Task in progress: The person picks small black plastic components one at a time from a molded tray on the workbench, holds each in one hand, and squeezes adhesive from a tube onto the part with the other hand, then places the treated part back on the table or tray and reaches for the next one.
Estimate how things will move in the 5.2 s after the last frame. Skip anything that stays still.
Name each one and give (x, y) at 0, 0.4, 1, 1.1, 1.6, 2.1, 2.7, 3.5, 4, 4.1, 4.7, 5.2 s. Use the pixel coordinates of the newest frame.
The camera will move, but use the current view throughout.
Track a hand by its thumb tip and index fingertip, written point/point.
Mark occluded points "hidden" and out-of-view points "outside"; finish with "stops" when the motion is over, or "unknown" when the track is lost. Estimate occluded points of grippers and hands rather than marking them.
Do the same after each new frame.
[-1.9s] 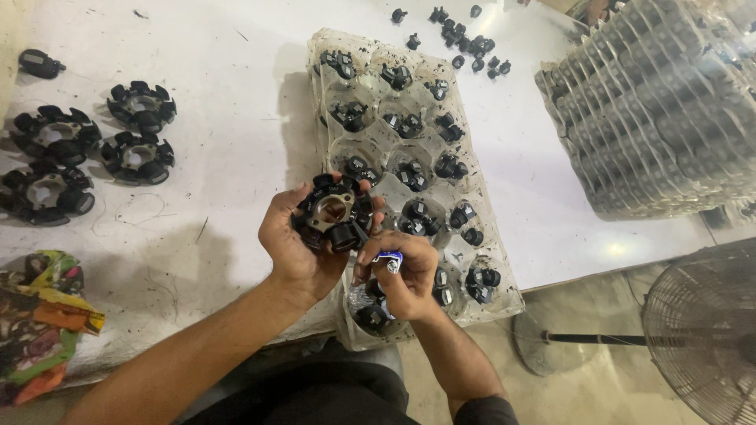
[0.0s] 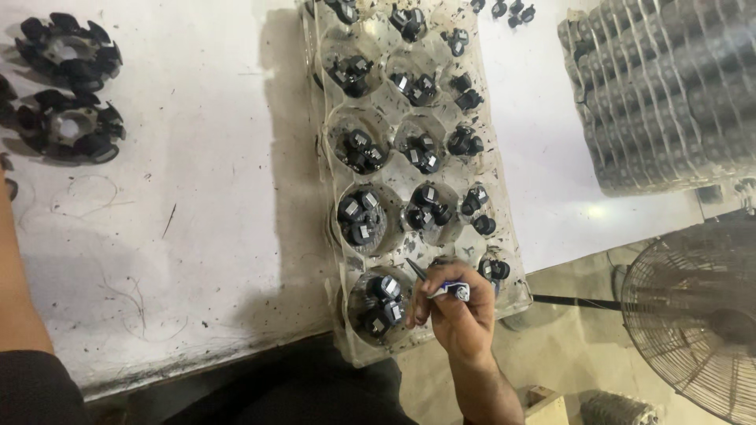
rolled-up blue and white adhesive tube: (451, 290) (503, 290) (440, 252) (444, 243) (458, 219) (455, 231) (451, 254) (473, 248) (469, 253) (467, 257) (459, 263) (483, 252)
small black plastic component: (366, 199) (366, 199) (369, 180) (369, 177) (415, 152) (428, 181) (427, 194) (428, 207) (422, 221) (422, 222) (414, 222) (361, 209)
right hand: (445, 291)/(433, 288) (495, 290)/(481, 283) (432, 257)/(419, 244) (436, 245)/(424, 232) (449, 218)/(437, 213) (446, 231)/(434, 228) (449, 250)/(434, 245) (468, 244)/(454, 232) (460, 249)/(445, 247) (459, 247)/(443, 247) (457, 256)/(438, 254) (482, 254)/(462, 244)

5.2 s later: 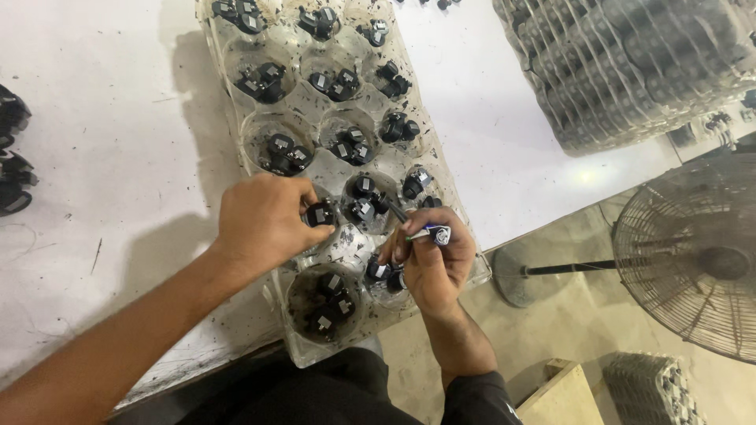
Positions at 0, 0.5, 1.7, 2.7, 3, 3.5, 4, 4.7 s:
rolled-up blue and white adhesive tube: (432, 234) (416, 220) (413, 220) (398, 252) (399, 261) (400, 267) (410, 245) (411, 252)
small black plastic component: hidden hidden (329, 201) (349, 213) (351, 216) (352, 215) (354, 218) (356, 241)
left hand: (321, 232)/(307, 211) (266, 231)/(287, 212) (348, 227)/(342, 184) (349, 240)/(360, 192) (353, 243)/(362, 194) (354, 242)/(364, 196) (356, 244)/(362, 200) (349, 250)/(365, 229)
right hand: (430, 236)/(411, 230) (410, 229)/(397, 209) (406, 229)/(419, 213) (398, 254)/(392, 236) (394, 259)/(382, 253) (393, 263)/(386, 257) (403, 246)/(396, 237) (397, 259)/(387, 250)

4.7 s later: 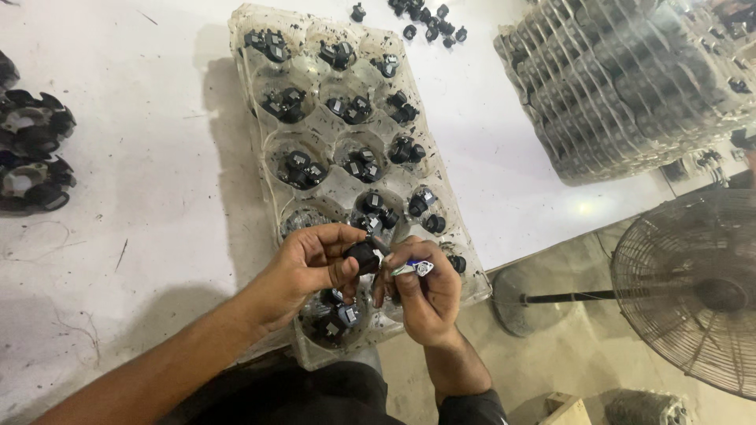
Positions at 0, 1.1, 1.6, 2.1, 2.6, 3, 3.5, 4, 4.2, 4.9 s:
rolled-up blue and white adhesive tube: (416, 268) (401, 295) (401, 292) (427, 276) (413, 285) (408, 297) (407, 302) (400, 303) (412, 277) (430, 276)
small black plastic component: (364, 256) (358, 271) (354, 267) (355, 267) (359, 271) (361, 273) (357, 271) (350, 271) (343, 250) (304, 217)
left hand: (357, 264)/(372, 245) (347, 270)/(369, 263) (342, 265)/(363, 261) (351, 278)/(361, 255) (351, 280)/(367, 266) (351, 280)/(370, 266) (345, 274)/(371, 265) (333, 271)/(363, 265) (335, 260)/(345, 238) (287, 214)/(289, 214)
right hand: (403, 274)/(393, 265) (383, 308)/(398, 289) (381, 308)/(394, 289) (421, 286)/(406, 285) (406, 291)/(390, 294) (404, 300)/(387, 304) (403, 303)/(388, 308) (395, 305)/(383, 312) (402, 287)/(393, 287) (424, 282)/(413, 282)

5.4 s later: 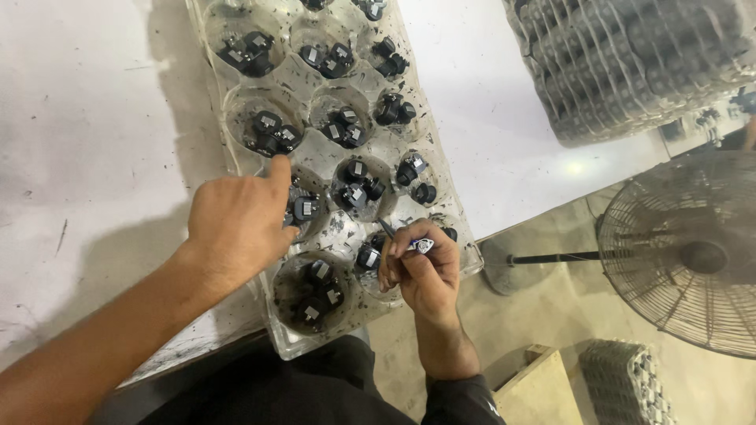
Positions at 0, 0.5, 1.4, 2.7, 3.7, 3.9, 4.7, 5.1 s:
rolled-up blue and white adhesive tube: (419, 246) (418, 247) (327, 260) (287, 268) outside outside outside hidden
left hand: (289, 233)/(269, 185) (294, 237)/(266, 176) (303, 261)/(279, 229) (255, 284)/(221, 259) outside outside outside outside
right hand: (411, 251)/(401, 250) (409, 251)/(399, 250) (335, 267)/(329, 246) (313, 281)/(282, 228) outside/(44, 395) outside outside outside

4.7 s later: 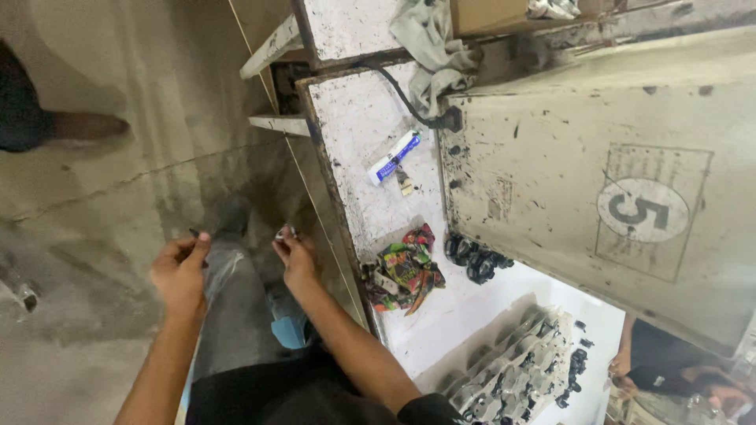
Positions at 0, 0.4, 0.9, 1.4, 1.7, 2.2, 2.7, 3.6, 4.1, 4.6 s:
full blue and white adhesive tube: (395, 157) (395, 157) (395, 157) (395, 157) (426, 134) (447, 198) (418, 347) (390, 357) (392, 366) (442, 419)
left hand: (212, 208)/(208, 217) (205, 239)/(198, 242) (322, 255)/(322, 240) (384, 231)/(392, 224) (408, 115)/(420, 79) (418, 178)/(417, 147) (407, 249)/(410, 248) (307, 169)/(309, 176) (294, 179)/(282, 164) (347, 242)/(349, 232)
right hand: (278, 210)/(283, 201) (318, 122)/(317, 117) (369, 261)/(374, 254) (416, 327)/(423, 322) (394, 326)/(398, 320) (404, 341)/(409, 338) (384, 333)/(395, 312) (387, 344)/(387, 321) (392, 348)/(391, 320) (423, 405)/(428, 376)

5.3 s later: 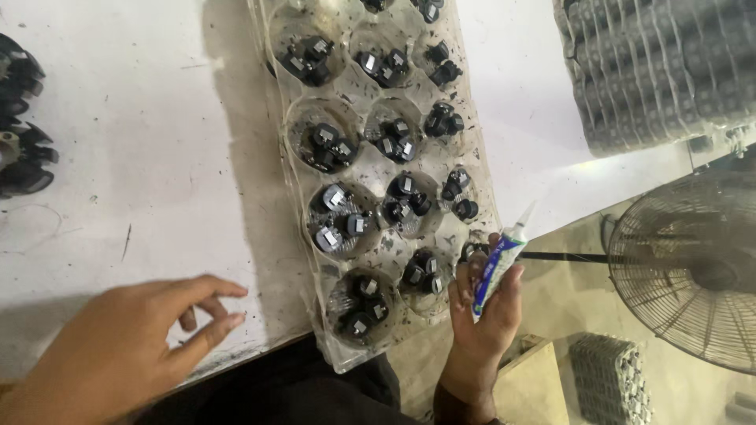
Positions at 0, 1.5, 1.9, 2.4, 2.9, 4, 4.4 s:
full blue and white adhesive tube: (497, 269) (451, 270) (436, 267) (417, 278) (415, 275) (424, 264) (422, 264)
small black plastic component: (328, 238) (300, 200) (331, 251) (336, 240) (337, 238) (351, 218) (346, 215)
left hand: (235, 328)/(229, 308) (310, 220)/(271, 204) (328, 270)/(341, 227) (348, 262)/(344, 216) (338, 249)/(340, 213) (346, 240)/(359, 194) (343, 239)/(354, 192)
right hand: (520, 273)/(495, 238) (464, 293)/(467, 270) (450, 283)/(459, 260) (421, 293)/(449, 294) (419, 288)/(450, 293) (455, 275)/(462, 290) (451, 276)/(458, 290)

